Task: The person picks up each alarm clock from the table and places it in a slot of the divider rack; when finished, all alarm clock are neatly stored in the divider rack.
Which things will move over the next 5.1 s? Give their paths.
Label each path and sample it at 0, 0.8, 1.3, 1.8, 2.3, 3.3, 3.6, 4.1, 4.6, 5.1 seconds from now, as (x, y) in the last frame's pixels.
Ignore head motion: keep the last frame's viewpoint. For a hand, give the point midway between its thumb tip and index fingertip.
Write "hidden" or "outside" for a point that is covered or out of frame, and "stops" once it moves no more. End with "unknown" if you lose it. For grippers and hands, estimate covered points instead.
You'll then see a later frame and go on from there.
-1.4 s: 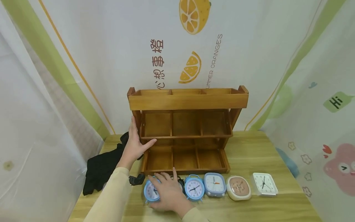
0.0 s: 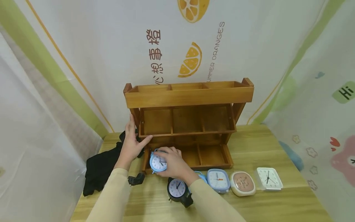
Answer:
black round twin-bell alarm clock: (177, 189) (177, 189) (177, 189) (177, 189) (176, 189) (186, 155) stops
right hand: (153, 165) (156, 161) (156, 162) (164, 181) (170, 191) (181, 158) (181, 157) (183, 160) (184, 160) (191, 174)

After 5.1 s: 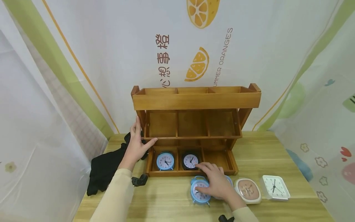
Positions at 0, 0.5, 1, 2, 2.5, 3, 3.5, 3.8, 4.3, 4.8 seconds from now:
blue round twin-bell alarm clock: (201, 191) (201, 191) (200, 192) (215, 170) (217, 159) (217, 157) (216, 160) stops
right hand: (195, 178) (196, 194) (195, 196) (210, 172) (214, 160) (214, 159) (213, 159) (214, 161) (219, 178) (217, 187)

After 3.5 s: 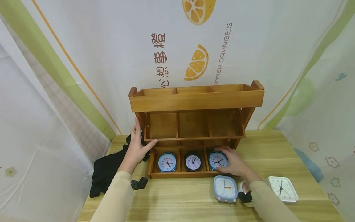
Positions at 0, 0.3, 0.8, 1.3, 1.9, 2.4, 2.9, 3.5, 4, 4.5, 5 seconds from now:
light blue square alarm clock: (225, 188) (225, 188) (225, 188) (225, 189) (223, 189) (212, 174) (194, 148) (167, 126) (161, 124) (162, 126) (162, 127)
right hand: (216, 160) (217, 162) (222, 180) (220, 189) (218, 192) (207, 179) (189, 154) (163, 131) (156, 128) (158, 135) (163, 136)

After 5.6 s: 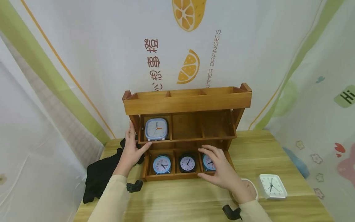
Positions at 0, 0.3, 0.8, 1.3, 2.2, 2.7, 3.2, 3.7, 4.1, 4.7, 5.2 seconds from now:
cream alarm clock with pinkish-brown face: (245, 191) (245, 191) (244, 191) (241, 188) (203, 138) (186, 126) (184, 126) (185, 128) stops
right hand: (198, 163) (225, 180) (237, 193) (236, 190) (199, 142) (181, 127) (178, 127) (178, 129) (192, 144) (259, 182) (267, 187)

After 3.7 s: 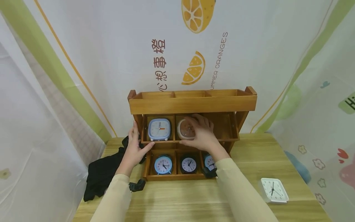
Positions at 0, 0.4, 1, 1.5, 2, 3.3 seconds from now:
white square alarm clock: (274, 190) (274, 190) (274, 190) (272, 189) (267, 174) (221, 127)
right hand: (182, 130) (196, 145) (260, 185) (268, 190) (263, 174) (216, 128)

